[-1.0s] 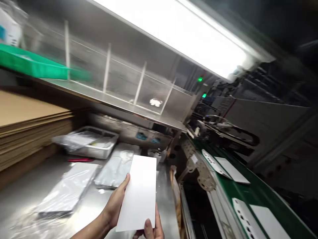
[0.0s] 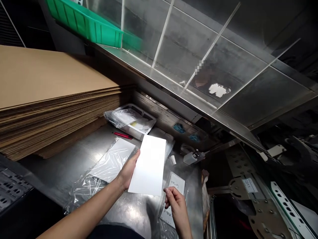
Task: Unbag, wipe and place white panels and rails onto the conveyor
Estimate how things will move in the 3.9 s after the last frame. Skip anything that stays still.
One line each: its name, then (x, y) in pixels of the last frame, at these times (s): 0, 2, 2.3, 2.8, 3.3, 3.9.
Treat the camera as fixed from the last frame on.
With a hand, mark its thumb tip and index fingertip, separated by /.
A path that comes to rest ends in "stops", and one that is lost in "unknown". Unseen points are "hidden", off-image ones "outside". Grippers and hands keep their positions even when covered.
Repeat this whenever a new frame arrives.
white plastic panel: (149, 165) (154, 155) (159, 155) (156, 155) (153, 157) (148, 162)
white wiping cloth: hidden (195, 152) (197, 154) (182, 151) (151, 158) hidden
left hand: (143, 151)/(155, 158) (154, 141)/(156, 148) (161, 141)/(163, 149) (154, 141)/(160, 145) (150, 146)/(151, 148) (149, 150)/(148, 145)
right hand: (168, 189)/(164, 196) (198, 150)/(198, 149) (198, 156)/(194, 153) (187, 157)/(182, 148) (160, 166)/(154, 153) (161, 157)/(156, 145)

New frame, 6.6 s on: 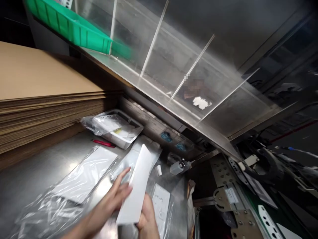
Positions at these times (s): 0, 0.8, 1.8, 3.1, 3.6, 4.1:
white plastic panel: (136, 185) (141, 178) (130, 188) (114, 172) hidden hidden
white wiping cloth: hidden (155, 199) (142, 198) (151, 155) stops
left hand: (133, 189)/(132, 171) (134, 178)/(135, 181) (124, 178)/(132, 165) (112, 199)/(107, 156) unknown

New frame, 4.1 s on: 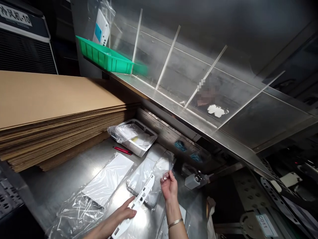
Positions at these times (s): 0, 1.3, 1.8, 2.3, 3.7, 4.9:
white plastic panel: hidden (174, 236) (175, 224) stops
white plastic panel: hidden hidden hidden outside (135, 202) (158, 199)
clear plastic bag: (152, 179) outside outside stops
right hand: (168, 171)/(164, 176) (187, 234)/(182, 224) unknown

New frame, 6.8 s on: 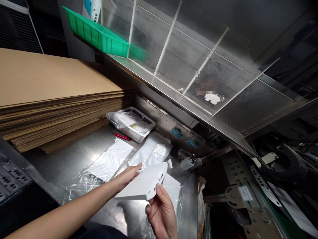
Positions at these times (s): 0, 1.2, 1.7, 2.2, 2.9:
white plastic panel: (144, 183) (134, 181) (133, 183) (132, 185) (130, 169)
right hand: (158, 183)/(153, 178) (143, 180)/(137, 185) (151, 172)/(148, 171) (162, 153)/(158, 158) (165, 161)/(163, 166)

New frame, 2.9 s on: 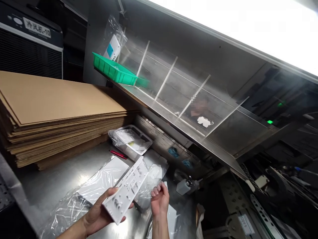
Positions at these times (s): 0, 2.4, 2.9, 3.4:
white plastic panel: (127, 189) hidden (107, 180) (107, 180)
white plastic panel: hidden hidden (158, 213) (139, 196)
clear plastic bag: (147, 189) hidden (91, 194) (91, 194)

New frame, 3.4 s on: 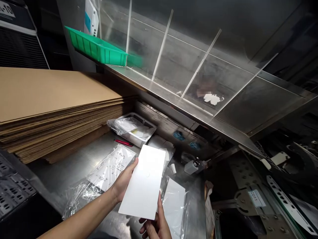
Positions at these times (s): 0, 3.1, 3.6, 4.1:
white plastic panel: (144, 181) (150, 184) (149, 178) (149, 174)
small folded white pad: (173, 169) (173, 169) (172, 166) (195, 162)
left hand: (139, 158)/(155, 169) (140, 179)/(138, 170) unknown
right hand: (147, 216)/(160, 195) (153, 187)/(149, 183) (174, 165)/(173, 163) (200, 162)/(198, 161)

